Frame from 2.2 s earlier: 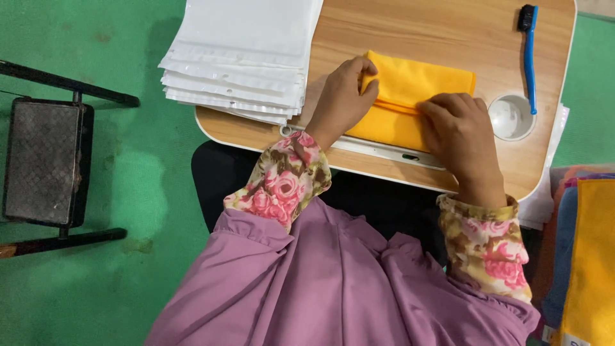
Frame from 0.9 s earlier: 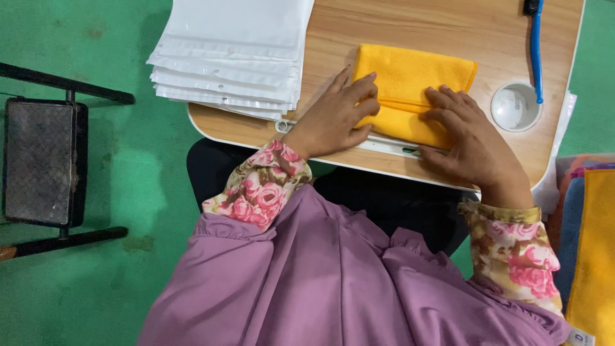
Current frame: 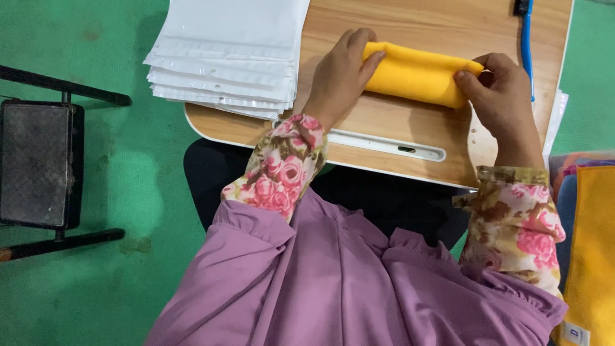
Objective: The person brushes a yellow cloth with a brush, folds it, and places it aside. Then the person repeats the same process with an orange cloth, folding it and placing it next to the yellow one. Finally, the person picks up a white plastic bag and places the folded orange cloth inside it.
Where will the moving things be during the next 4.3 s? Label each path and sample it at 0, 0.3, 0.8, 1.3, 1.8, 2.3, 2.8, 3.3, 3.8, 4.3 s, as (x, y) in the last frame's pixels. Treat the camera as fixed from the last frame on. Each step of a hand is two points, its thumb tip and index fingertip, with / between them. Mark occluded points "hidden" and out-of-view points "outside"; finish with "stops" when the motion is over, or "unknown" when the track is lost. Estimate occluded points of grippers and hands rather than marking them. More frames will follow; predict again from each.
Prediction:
folded yellow cloth: (419, 75) (416, 75) (419, 80) (417, 76) (416, 79) (448, 72) (490, 38) (526, 24) stops
blue brush with black bristles: (526, 44) (526, 44) (526, 44) (526, 44) (526, 44) (526, 44) (526, 44) (558, 27) (548, 30) (548, 30)
left hand: (380, 55)/(373, 44) (381, 57)/(374, 37) (380, 78)/(378, 47) (374, 109)/(386, 100) (372, 104)/(383, 67) (402, 124)/(442, 76) (461, 93)/(486, 40) (523, 67)/(535, 10) (531, 46)/outside (525, 53)/(546, 22)
right hand: (458, 75)/(464, 73) (452, 78)/(461, 64) (458, 85)/(468, 65) (474, 81)/(461, 73) (453, 72)/(468, 63) (495, 41)/(520, 26) (538, 63)/(548, 45) (560, 60)/(569, 37) (578, 41)/(569, 34) (575, 41)/(571, 34)

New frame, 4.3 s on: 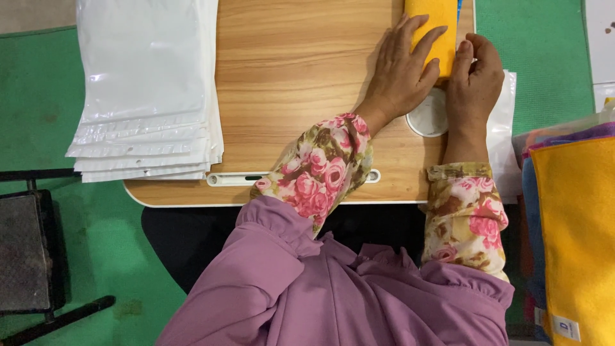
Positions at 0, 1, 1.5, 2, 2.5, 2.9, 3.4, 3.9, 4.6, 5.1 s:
folded yellow cloth: (430, 31) (434, 27) (435, 31) (433, 41) (455, 53) stops
unfolded yellow and purple cloths: (577, 238) (577, 238) (577, 238) (577, 238) outside outside outside outside outside outside
left hand: (433, 61)/(441, 29) (443, 67)/(452, 25) (440, 63)/(447, 22) (476, 74)/(489, 46) (575, 167)/(594, 142) (566, 171)/(567, 146) (593, 177)/(581, 159) (579, 175)/(575, 146) outside outside
right hand: (469, 45)/(467, 36) (465, 47)/(458, 41) (478, 42)/(473, 35) (548, 73)/(555, 61) (612, 204)/outside (611, 198)/outside unknown

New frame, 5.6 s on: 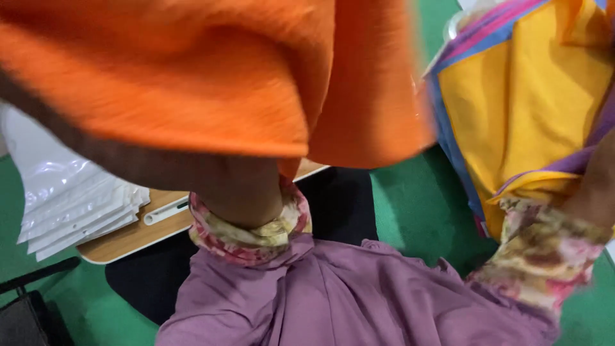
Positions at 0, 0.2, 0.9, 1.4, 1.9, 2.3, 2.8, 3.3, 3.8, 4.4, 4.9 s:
folded yellow cloth: (279, 36) (279, 36) (279, 36) (279, 36) (279, 36) (279, 36) (279, 36) (279, 36) (279, 34) (307, 27) (261, 61)
blue brush with black bristles: (303, 32) (303, 32) (303, 32) (303, 32) (303, 32) (303, 32) (327, 13) outside (303, 10) outside (288, 37)
orange cloth: (240, 77) (225, 87) (162, 126) (121, 149) (138, 140) (138, 140) (196, 112) (198, 108) (198, 108) (198, 108) (210, 105)
unfolded yellow and purple cloths: (553, 180) (500, 195) stops
left hand: (402, 36)/outside (301, 41)/outside (77, 141)/(39, 124) (93, 213)/(85, 192) (9, 245)/outside (50, 238)/outside (274, 187)/(264, 162) (280, 183)/(270, 148) (279, 184)/(269, 150) (280, 183)/(270, 149) (308, 172)/(290, 137)
right hand: (555, 152)/(591, 142) (366, 187)/(395, 123) (301, 24)/(307, 41) (237, 146)/(218, 151) (186, 193)/(173, 175) (194, 135)/(179, 120) (335, 51)/(330, 32) (368, 25)/(366, 18) (305, 41)/(314, 34) (333, 29)/(343, 26) (311, 67)/(305, 66)

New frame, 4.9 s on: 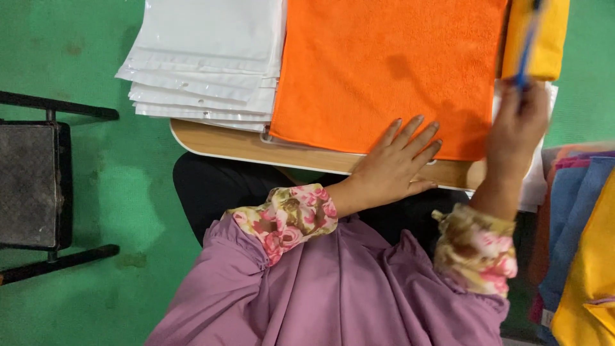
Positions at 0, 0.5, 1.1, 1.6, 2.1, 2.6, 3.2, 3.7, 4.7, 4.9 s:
blue brush with black bristles: (528, 42) (457, 95) (396, 121) (409, 134) (348, 149) (492, 165) (444, 135) (360, 122) (429, 99) (491, 105)
left hand: (437, 186)/(440, 141) (377, 162)/(365, 117) (346, 160)/(323, 118) (339, 160)/(314, 120) (337, 158)/(318, 119) (336, 158)/(318, 117) (337, 157)/(319, 116) (356, 132)/(333, 84) (351, 133)/(327, 87) (352, 132)/(328, 87)
right hand: (520, 87)/(512, 81) (468, 135)/(462, 129) (417, 163)/(418, 139) (426, 183)/(421, 158) (378, 198)/(373, 171) (483, 213)/(487, 190) (451, 189)/(449, 161) (383, 171)/(381, 147) (438, 149)/(437, 124) (485, 155)/(487, 130)

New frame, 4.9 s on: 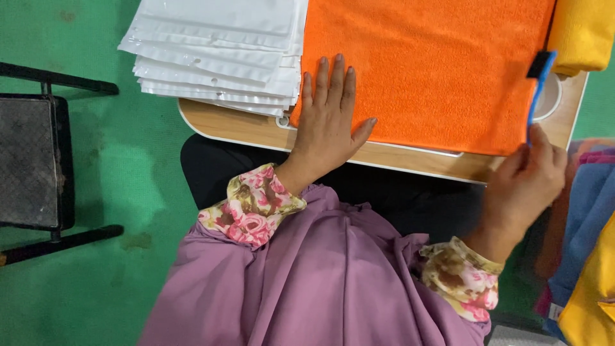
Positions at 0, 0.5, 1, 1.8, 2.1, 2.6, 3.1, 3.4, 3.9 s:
blue brush with black bristles: (536, 94) (434, 56) (367, 48) (404, 10) outside outside outside (418, 58) (452, 102)
right hand: (520, 149)/(525, 122) (444, 118)/(443, 83) (398, 105)/(392, 70) (420, 60)/(423, 31) (517, 35)/(514, 3) (502, 5)/outside (500, 48)/(503, 17) (446, 111)/(437, 82) (461, 162)/(464, 130)

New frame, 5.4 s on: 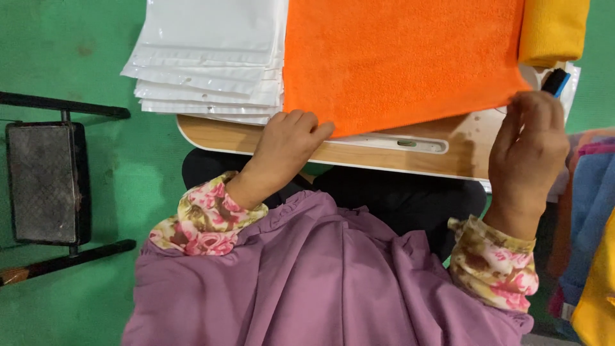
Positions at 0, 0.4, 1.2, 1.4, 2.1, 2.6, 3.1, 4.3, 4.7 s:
orange cloth: (404, 50) (405, 46) (410, 140) (419, 144) (407, 110) (408, 111) (432, 100) (448, 97) (448, 80)
left hand: (305, 133)/(319, 131) (319, 129)/(320, 127) (271, 188)/(293, 185) (297, 140)/(327, 132) (318, 30)/(331, 34) (318, 27)/(339, 32) (303, 23)/(305, 24) (267, 142)/(271, 128) (318, 163)/(332, 145)
right hand: (518, 107)/(515, 102) (537, 82)/(530, 62) unknown

